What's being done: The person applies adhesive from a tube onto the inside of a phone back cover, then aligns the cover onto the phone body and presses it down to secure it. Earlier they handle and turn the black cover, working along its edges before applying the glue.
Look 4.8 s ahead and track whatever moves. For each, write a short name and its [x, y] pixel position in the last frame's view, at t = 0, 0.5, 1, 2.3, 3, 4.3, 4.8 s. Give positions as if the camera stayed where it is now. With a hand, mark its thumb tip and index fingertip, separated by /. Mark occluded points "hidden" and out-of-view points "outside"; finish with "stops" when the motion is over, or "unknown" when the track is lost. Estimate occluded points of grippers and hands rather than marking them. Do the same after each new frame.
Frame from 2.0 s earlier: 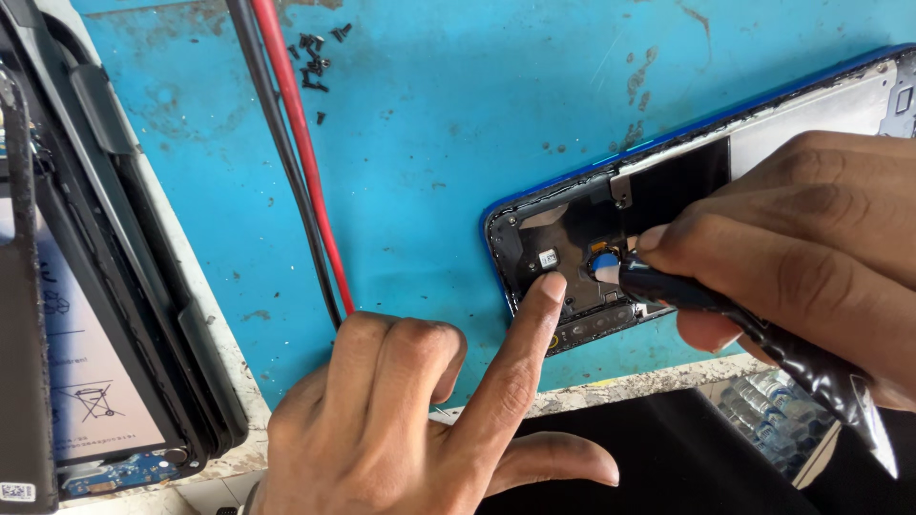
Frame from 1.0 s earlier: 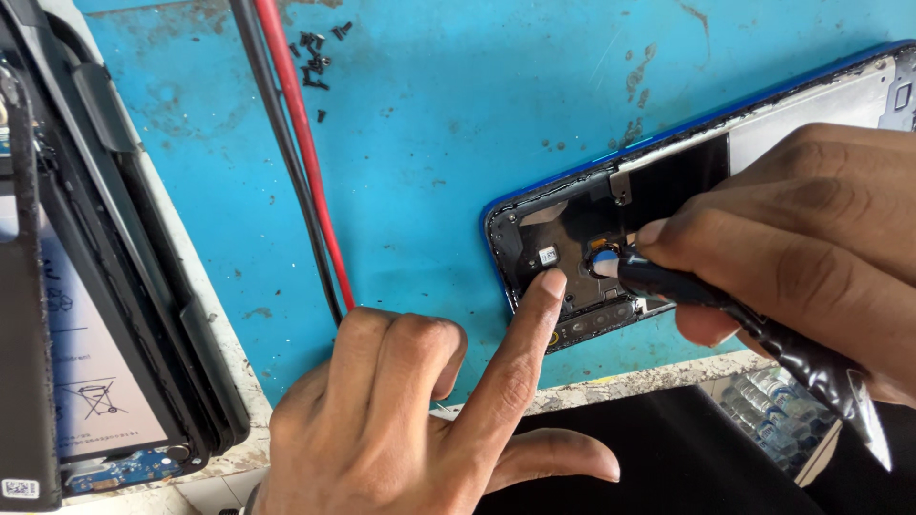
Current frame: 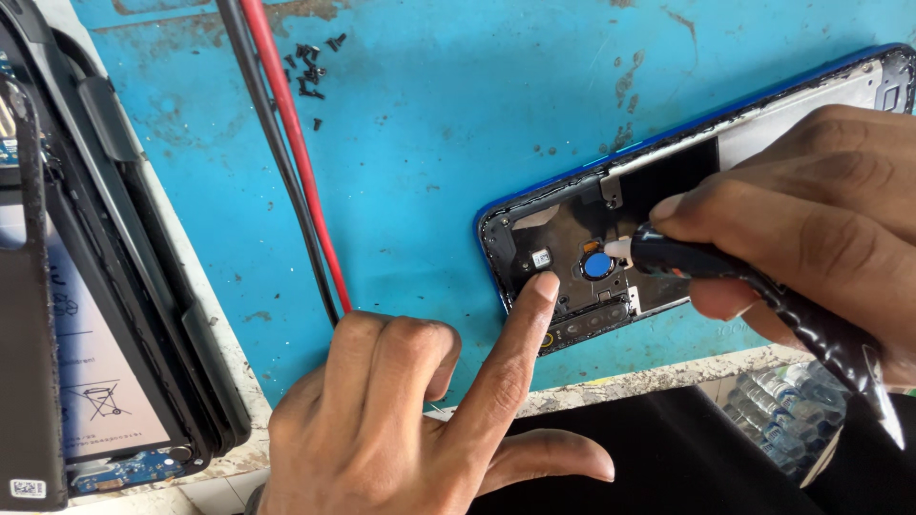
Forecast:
black adhesive tube: [780, 300] [735, 297] [745, 375] outside outside [697, 25] [697, 25]
black phone back cover: [24, 358] [24, 358] [24, 358] [24, 358] [591, 274] outside outside
left hand: [609, 456]/[550, 283] [478, 471]/[433, 342] outside [466, 242]/[206, 233] [381, 468]/[386, 449] outside outside
right hand: [693, 320]/[644, 206] [603, 337]/[565, 277] [791, 448]/[801, 468] outside outside outside outside

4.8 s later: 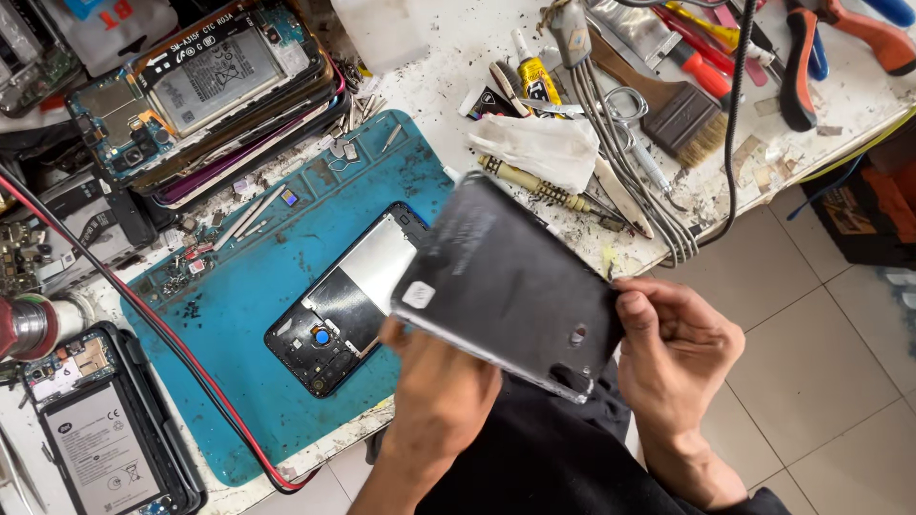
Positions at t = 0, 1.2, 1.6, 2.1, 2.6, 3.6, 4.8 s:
black phone back cover: [511, 289] [344, 257] [391, 268] [465, 227] [548, 185] [603, 237] [661, 303]
left hand: [488, 345]/[497, 335] [433, 333]/[451, 260] [492, 330]/[503, 259] [551, 307]/[559, 265] [594, 266]/[590, 256] [637, 293]/[634, 280] [678, 338]/[675, 319]
right hand: [633, 291]/[630, 280] [516, 302]/[526, 298] [535, 280]/[547, 284] [613, 268]/[617, 269] [654, 222]/[673, 196] [680, 243]/[680, 232] [700, 289]/[712, 263]

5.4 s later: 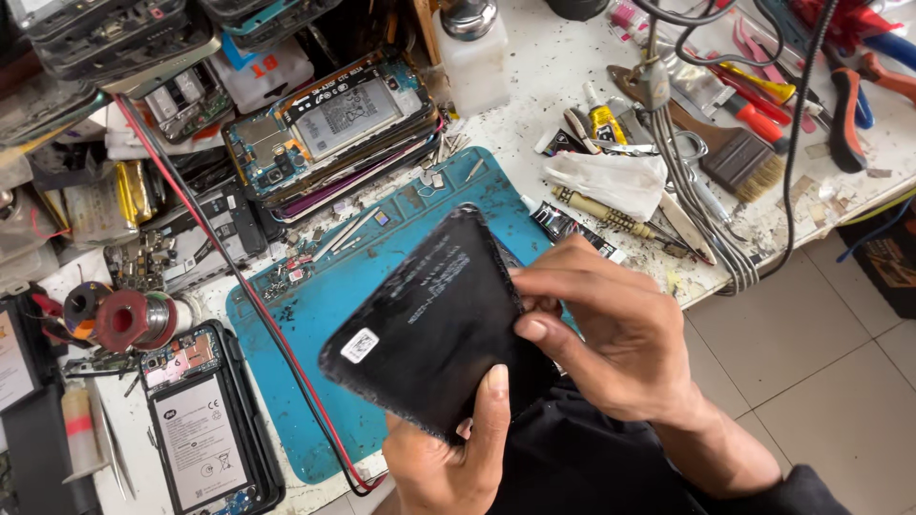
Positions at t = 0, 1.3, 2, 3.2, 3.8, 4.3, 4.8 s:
black phone back cover: [441, 329] [509, 408] [555, 439] outside outside outside outside
left hand: [502, 373]/[496, 355] [540, 391]/[527, 352] [589, 434]/[576, 407] outside/[656, 509] outside outside outside
right hand: [531, 330]/[525, 280] [606, 370]/[625, 368] [615, 395]/[670, 415] [704, 476]/[714, 469] [728, 494]/[733, 466] outside/[736, 446] outside/[713, 473]

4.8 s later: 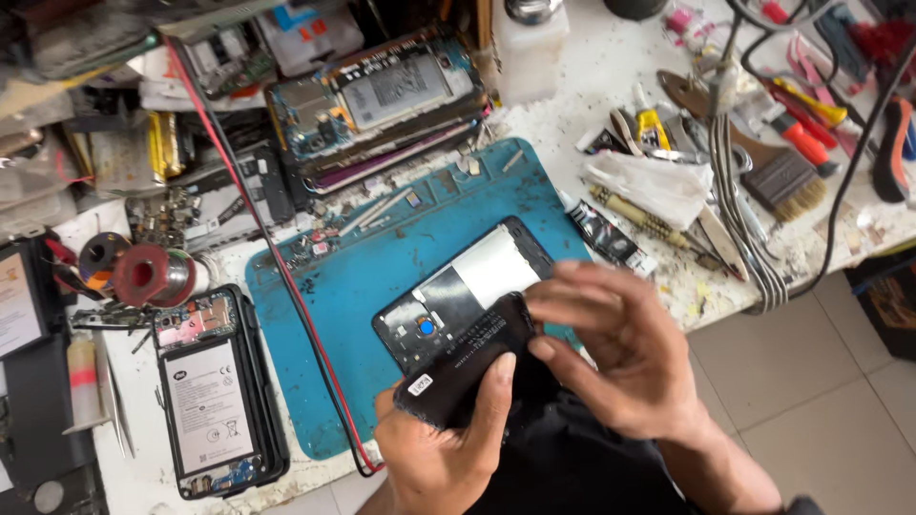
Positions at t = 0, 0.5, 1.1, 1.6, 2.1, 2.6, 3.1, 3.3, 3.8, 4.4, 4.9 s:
black phone back cover: [482, 372] [496, 380] [538, 409] [483, 400] [547, 415] [534, 391] [486, 360] [536, 391] [491, 363] [549, 404] [531, 351]
left hand: [506, 373]/[496, 359] [521, 387]/[512, 370] [551, 416]/[542, 403] [524, 407]/[511, 380] [541, 414]/[545, 392] [552, 391]/[537, 388] [527, 367]/[517, 365] [554, 375]/[543, 373] [518, 359]/[513, 358] [566, 396]/[543, 403] [589, 418]/[575, 396]
right hand: [550, 349]/[569, 267] [560, 348]/[623, 280] [585, 340]/[660, 293] [570, 384]/[647, 332] [582, 336]/[671, 304] [586, 321]/[670, 282] [573, 372]/[645, 320] [582, 337]/[662, 298] [563, 355]/[630, 320] [585, 333]/[657, 305] [624, 351]/[699, 319]

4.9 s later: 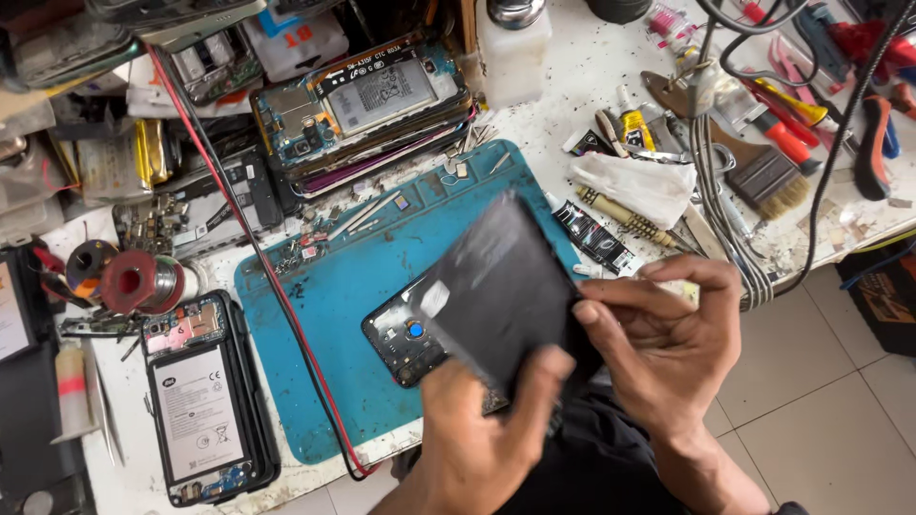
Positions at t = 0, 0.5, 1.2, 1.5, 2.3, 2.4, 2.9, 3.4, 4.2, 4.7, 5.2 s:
black phone back cover: [504, 300] [497, 323] [524, 347] [495, 336] [546, 372] [532, 365] [494, 348] [488, 365] [485, 364] [390, 362] [334, 389]
left hand: [552, 352]/[541, 335] [531, 352]/[514, 358] [556, 388]/[536, 392] [537, 378]/[519, 399] [564, 403]/[544, 416] [552, 399]/[529, 416] [525, 389]/[506, 401] [521, 392]/[508, 398] [522, 396]/[506, 411] [470, 395]/[460, 408] [417, 412]/[401, 415]
right hand: [591, 303]/[657, 268] [566, 301]/[630, 268] [588, 317]/[671, 289] [577, 326]/[653, 282] [590, 283]/[674, 260] [581, 284]/[663, 263] [559, 327]/[636, 287] [558, 343]/[639, 309] [554, 330]/[640, 291] [549, 396]/[615, 345] [567, 427]/[596, 366]

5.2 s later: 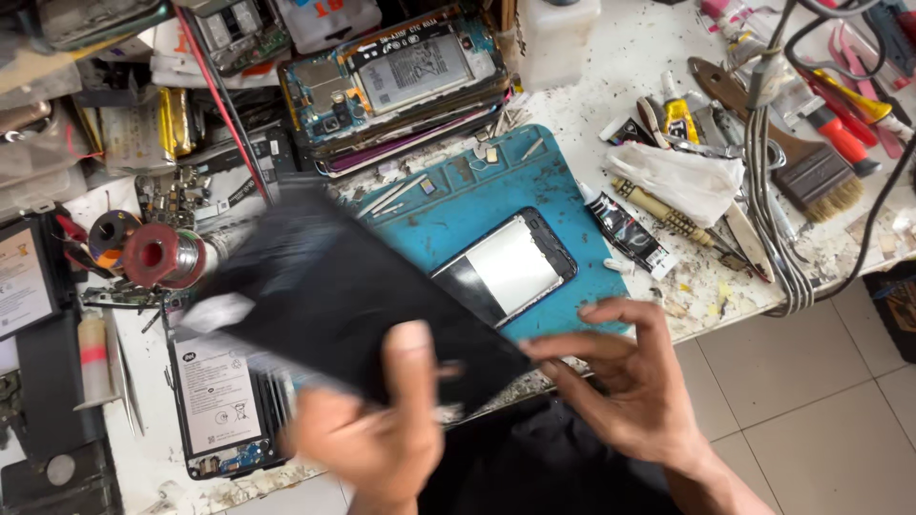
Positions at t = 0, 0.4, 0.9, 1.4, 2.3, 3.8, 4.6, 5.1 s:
black phone back cover: [343, 308] [353, 367] [386, 426] [387, 463] [389, 468] outside [450, 509] outside
left hand: [420, 328]/[406, 332] [436, 388]/[409, 372] [481, 423]/[449, 413] [492, 439]/[462, 432] [490, 469]/[457, 460] [405, 501]/[393, 501] [503, 500]/[503, 457] [533, 496]/[519, 479]
right hand: [562, 364]/[594, 305] [572, 394]/[574, 356] [627, 340]/[601, 353] [556, 410]/[558, 399] [548, 439]/[560, 442] [579, 485]/[570, 466] [587, 420]/[583, 412] [576, 439]/[580, 442]

